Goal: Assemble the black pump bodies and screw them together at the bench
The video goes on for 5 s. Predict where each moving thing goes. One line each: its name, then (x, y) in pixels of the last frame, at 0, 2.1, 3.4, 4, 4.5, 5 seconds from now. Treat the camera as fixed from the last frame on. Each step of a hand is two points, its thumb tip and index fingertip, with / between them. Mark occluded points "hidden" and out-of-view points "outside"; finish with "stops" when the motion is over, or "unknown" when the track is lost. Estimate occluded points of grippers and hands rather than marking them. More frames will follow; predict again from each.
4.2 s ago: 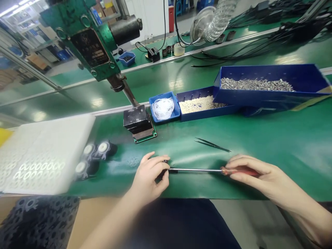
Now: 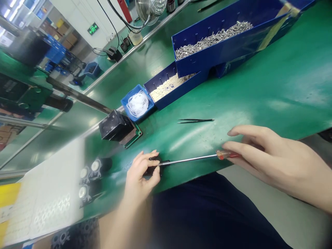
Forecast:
red-handled screwdriver: (205, 157) (204, 155) (207, 128) (189, 130) stops
left hand: (157, 167)/(159, 165) (156, 168)/(160, 165) (154, 169)/(149, 152) (160, 172)/(143, 151) (158, 171)/(144, 154) (158, 169)/(149, 155)
right hand: (233, 151)/(224, 144) (228, 154)/(223, 147) (217, 128)/(221, 121) (153, 161)/(161, 169) (161, 151)/(166, 159) (162, 142)/(166, 149)

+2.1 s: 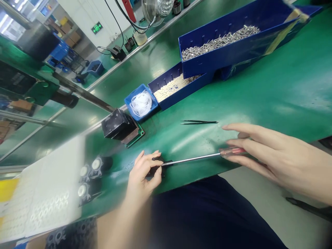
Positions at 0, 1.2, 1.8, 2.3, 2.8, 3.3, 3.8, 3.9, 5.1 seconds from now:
black pump body: (157, 168) (153, 171) (151, 167) (150, 165) (152, 165) (151, 167) stops
red-handled screwdriver: (207, 156) (215, 127) (199, 128) stops
left hand: (159, 168)/(162, 165) (157, 170)/(152, 152) (163, 173)/(146, 151) (161, 171)/(147, 154) (161, 170)/(152, 155) (160, 173)/(151, 155) (157, 170)/(149, 155) (156, 170)/(148, 155) (156, 174)/(144, 154)
right hand: (233, 156)/(228, 149) (221, 130)/(225, 123) (155, 161)/(164, 169) (164, 151)/(169, 159) (165, 142)/(169, 150) (167, 136)/(175, 146) (168, 132)/(178, 145) (168, 132)/(178, 145) (176, 124)/(182, 136)

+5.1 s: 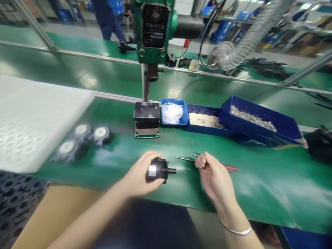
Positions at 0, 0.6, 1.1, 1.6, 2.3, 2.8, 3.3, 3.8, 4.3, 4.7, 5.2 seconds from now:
black pump body: (158, 170) (168, 172) (190, 174) (230, 192) (237, 189) (271, 190) (277, 183) (276, 181) (278, 182) (279, 182) (277, 180)
left hand: (160, 179)/(162, 157) (165, 179)/(166, 173) (185, 186)/(186, 184) (214, 191)/(219, 199) (260, 218)/(253, 212) (293, 223)/(305, 223) (287, 208)/(288, 211) (286, 204)/(284, 209) (283, 202)/(284, 209) stops
right hand: (205, 153)/(203, 164) (216, 150)/(213, 161) (241, 157)/(240, 170) (331, 186)/(317, 183) outside/(331, 190) outside outside outside outside outside outside

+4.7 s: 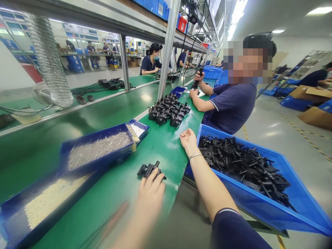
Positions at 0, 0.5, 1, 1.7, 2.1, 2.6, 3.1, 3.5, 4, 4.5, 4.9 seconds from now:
black pump body: (150, 172) (149, 172) (149, 171) (150, 173) (147, 173) (151, 183) outside outside outside outside outside
black tweezers: (93, 234) (93, 234) (93, 234) (93, 234) (93, 234) (93, 234) (79, 231) (76, 241) outside outside outside
left hand: (158, 187)/(164, 189) (159, 187)/(163, 188) (159, 186)/(163, 185) (158, 187)/(166, 182) (152, 183)/(157, 170) (155, 191)/(157, 177) outside outside outside outside outside
right hand: (188, 126)/(186, 126) (157, 116)/(156, 117) (154, 121)/(154, 121) (180, 130)/(183, 127) (177, 134)/(180, 132) (156, 152)/(155, 147) outside/(84, 242) outside outside outside outside

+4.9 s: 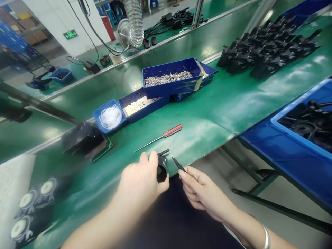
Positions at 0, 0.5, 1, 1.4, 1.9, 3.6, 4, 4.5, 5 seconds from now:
black tweezers: (179, 165) (175, 169) (174, 171) (171, 171) (167, 174) (177, 161) (173, 161) (172, 160) (169, 158)
left hand: (162, 171)/(153, 166) (167, 170)/(155, 168) (169, 177)/(158, 164) (167, 176)/(156, 162) (162, 174)/(150, 161) (164, 175)/(159, 167) (162, 173)/(159, 155) (163, 173)/(163, 156) (165, 172)/(163, 156)
right hand: (181, 171)/(189, 184) (180, 169)/(183, 185) (180, 171)/(182, 189) (177, 173)/(179, 190) (174, 173)/(175, 188) (186, 167)/(177, 167) (181, 169)/(175, 168) (182, 167)/(178, 170) (186, 172)/(174, 163)

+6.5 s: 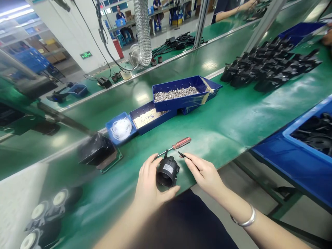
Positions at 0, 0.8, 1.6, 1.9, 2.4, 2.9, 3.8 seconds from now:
black pump body: (168, 172) (166, 172) (166, 172) (171, 173) (165, 176) (166, 177) (164, 179)
black tweezers: (183, 155) (181, 154) (184, 147) (183, 146) (190, 150) (183, 168) (179, 170)
left hand: (173, 183)/(163, 159) (154, 136)/(152, 145) (168, 185)/(161, 147) (177, 192)/(170, 161) (170, 193)/(163, 165) (171, 192)/(160, 163) (167, 192)/(160, 164)
right hand: (187, 161)/(181, 155) (185, 160)/(178, 152) (186, 151)/(182, 148) (187, 153)/(181, 146) (187, 149)/(181, 151) (177, 168)/(170, 165) (174, 171)/(163, 166)

